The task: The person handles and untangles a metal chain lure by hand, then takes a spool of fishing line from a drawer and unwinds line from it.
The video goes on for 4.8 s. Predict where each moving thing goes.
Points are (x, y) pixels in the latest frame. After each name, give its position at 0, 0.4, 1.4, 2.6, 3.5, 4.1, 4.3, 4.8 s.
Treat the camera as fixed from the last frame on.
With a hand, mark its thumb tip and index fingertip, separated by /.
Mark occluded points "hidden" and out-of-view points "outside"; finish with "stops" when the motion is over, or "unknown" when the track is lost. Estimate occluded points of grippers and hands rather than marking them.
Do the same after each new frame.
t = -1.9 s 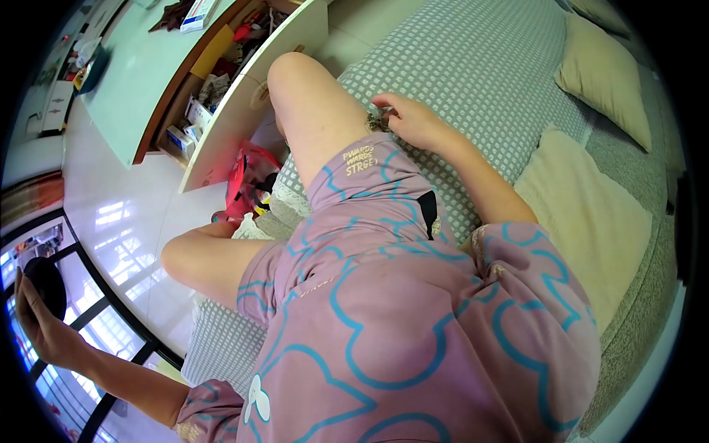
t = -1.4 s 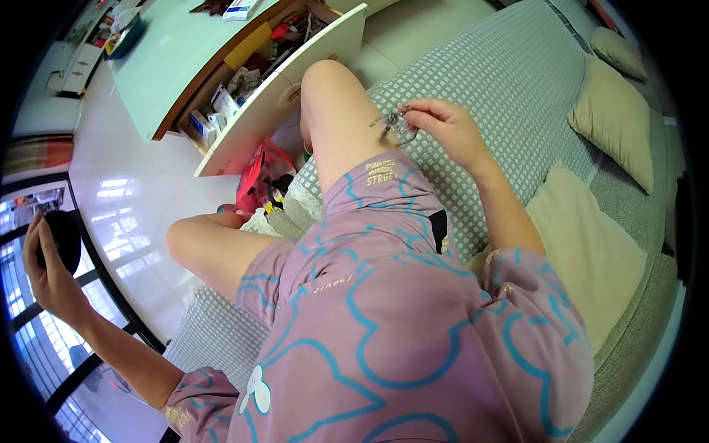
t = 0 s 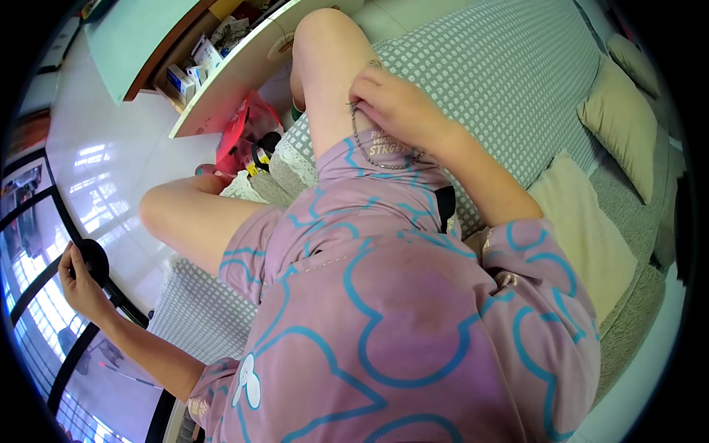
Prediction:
metal chain with pendant: (371, 153) (379, 139) (368, 133) (370, 134) (373, 129) (380, 125) (386, 121) (390, 126)
black spool of green fishing line: (92, 262) (106, 250) (115, 250) (116, 259) (122, 262) (117, 264) stops
left hand: (72, 249)/(72, 244) (87, 235)/(90, 233) (96, 233)/(99, 232) (98, 244)/(100, 242) (105, 244)/(108, 245) (98, 247)/(102, 249) stops
right hand: (363, 103)/(352, 95) (368, 91)/(359, 82) (352, 93)/(360, 94) (371, 99)/(374, 90) (378, 85)/(373, 93) (406, 88)/(400, 97) (415, 108)/(410, 109) (405, 127)/(405, 117)

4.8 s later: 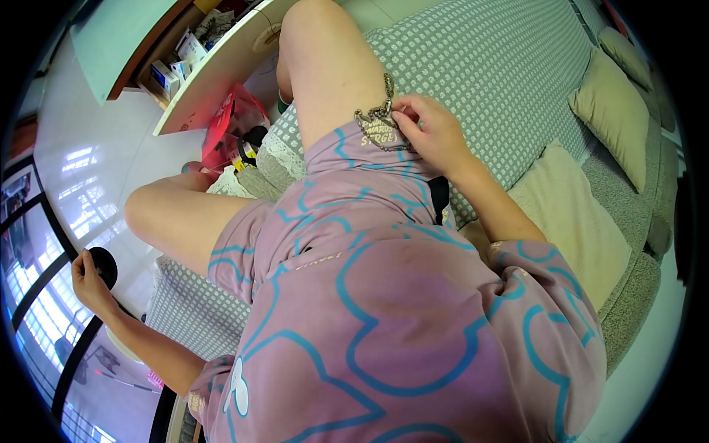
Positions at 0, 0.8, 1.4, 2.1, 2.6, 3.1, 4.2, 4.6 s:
metal chain with pendant: (381, 115) (380, 127) (388, 112) (427, 68) (373, 82) (366, 84) hidden hidden
black spool of green fishing line: (102, 268) (101, 266) (98, 270) (87, 266) (104, 289) (110, 285) (91, 286) (89, 292)
left hand: (83, 250)/(87, 253) (81, 248)/(86, 250) (79, 254)/(83, 253) (67, 251)/(70, 250) (86, 274)/(90, 277) (92, 270)/(96, 273) (71, 276)/(76, 277) (68, 286)/(74, 286)
right hand: (397, 116)/(396, 105) (383, 107)/(384, 106) (380, 93)/(382, 94) (501, 38)/(484, 16) (429, 119)/(415, 114) (383, 81)/(385, 68) unknown

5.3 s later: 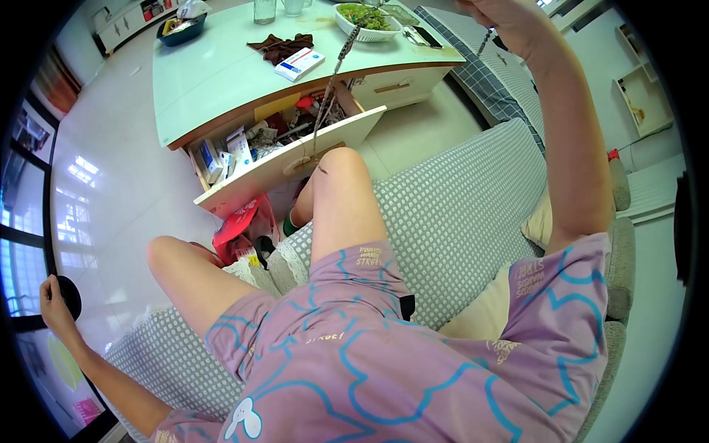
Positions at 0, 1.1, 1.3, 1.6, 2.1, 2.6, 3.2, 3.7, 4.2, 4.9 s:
metal chain with pendant: (339, 61) (353, 233) (352, 235) (353, 234) (363, 244) (361, 251) (364, 247) (365, 244) (365, 242) (365, 238)
black spool of green fishing line: (68, 298) (108, 322) (115, 322) (116, 320) (116, 309) (115, 304) (117, 295) (113, 297) (113, 305) (103, 302)
left hand: (52, 278)/(55, 282) (98, 297)/(99, 304) (105, 299)/(106, 306) (107, 295)/(108, 303) (107, 284)/(108, 292) (106, 279)/(107, 286) (108, 270)/(109, 276) (104, 271)/(105, 278) (105, 280)/(106, 286) (94, 276)/(94, 282)
right hand: outside (375, 265)/(373, 265) (376, 271)/(376, 268) (363, 237)/(368, 228) (370, 242)/(370, 236) (366, 243)/(363, 237) (357, 210)/(353, 215) (362, 204)/(356, 208) (370, 199)/(362, 204) (354, 192)/(349, 195)

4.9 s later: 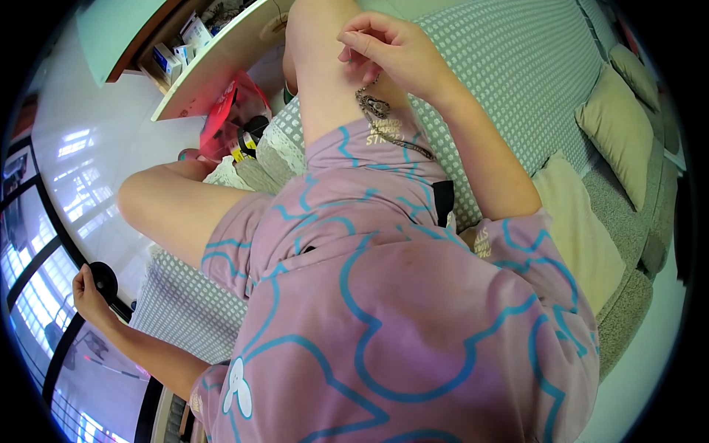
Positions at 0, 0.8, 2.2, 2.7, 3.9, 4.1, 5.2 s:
metal chain with pendant: (376, 109) outside (551, 61) (320, 102) (403, 167) (417, 180) (417, 180)
black spool of green fishing line: (102, 282) hidden (67, 371) (88, 338) (74, 338) (57, 322) (108, 362)

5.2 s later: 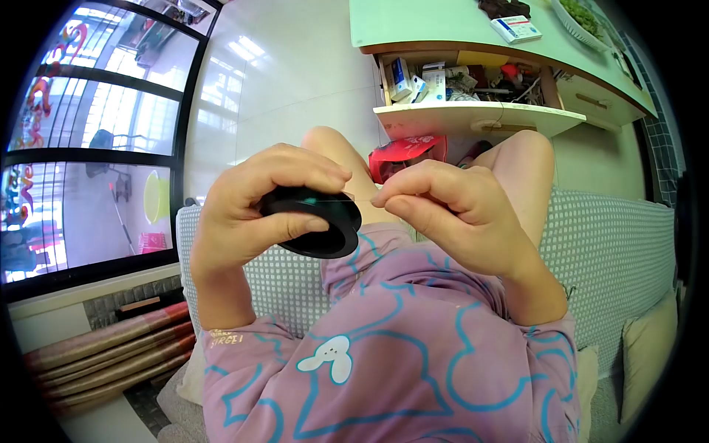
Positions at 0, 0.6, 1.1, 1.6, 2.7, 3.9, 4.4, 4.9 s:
black spool of green fishing line: (312, 220) (323, 174) (356, 148) (368, 164) (383, 159) (405, 209) (395, 172) (375, 153)
left hand: (324, 223)/(331, 192) (317, 154)/(317, 135) (334, 137)/(344, 134) (365, 153)/(388, 149) (365, 151)/(364, 144) (393, 190)/(394, 177) (380, 169)/(370, 154) (367, 153)/(352, 125)
right hand: (396, 209)/(386, 199) (395, 189)/(388, 184) (388, 203)/(380, 203) (397, 186)/(392, 192) (430, 191)/(427, 184) (437, 169)/(436, 168) (444, 181)/(441, 174) (469, 175)/(452, 160)

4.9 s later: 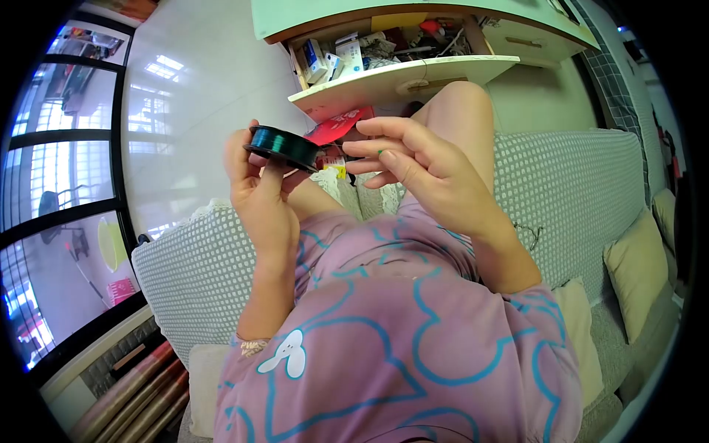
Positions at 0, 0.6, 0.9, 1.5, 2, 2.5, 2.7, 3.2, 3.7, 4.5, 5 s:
black spool of green fishing line: (284, 148) (285, 161) (280, 173) (284, 180) (313, 157) (332, 165) (327, 174) (317, 195) (313, 202) (318, 196) (319, 194)
left hand: (273, 152)/(254, 126) (284, 156)/(283, 127) (266, 160)/(285, 127) (265, 163)/(296, 136) (321, 172)/(335, 160) (347, 176)/(354, 167) (342, 177)/(315, 148) (314, 188)/(306, 172) (313, 191)/(306, 176) (320, 186)/(317, 171) (319, 185)/(317, 169)
right hand: (384, 149)/(362, 136) (350, 195)/(348, 181) (340, 209)/(339, 193) (336, 205)/(339, 192) (359, 160)/(359, 147) (362, 161)/(365, 152) (361, 169)/(364, 160) (352, 194)/(352, 180) (350, 186)/(352, 175) stops

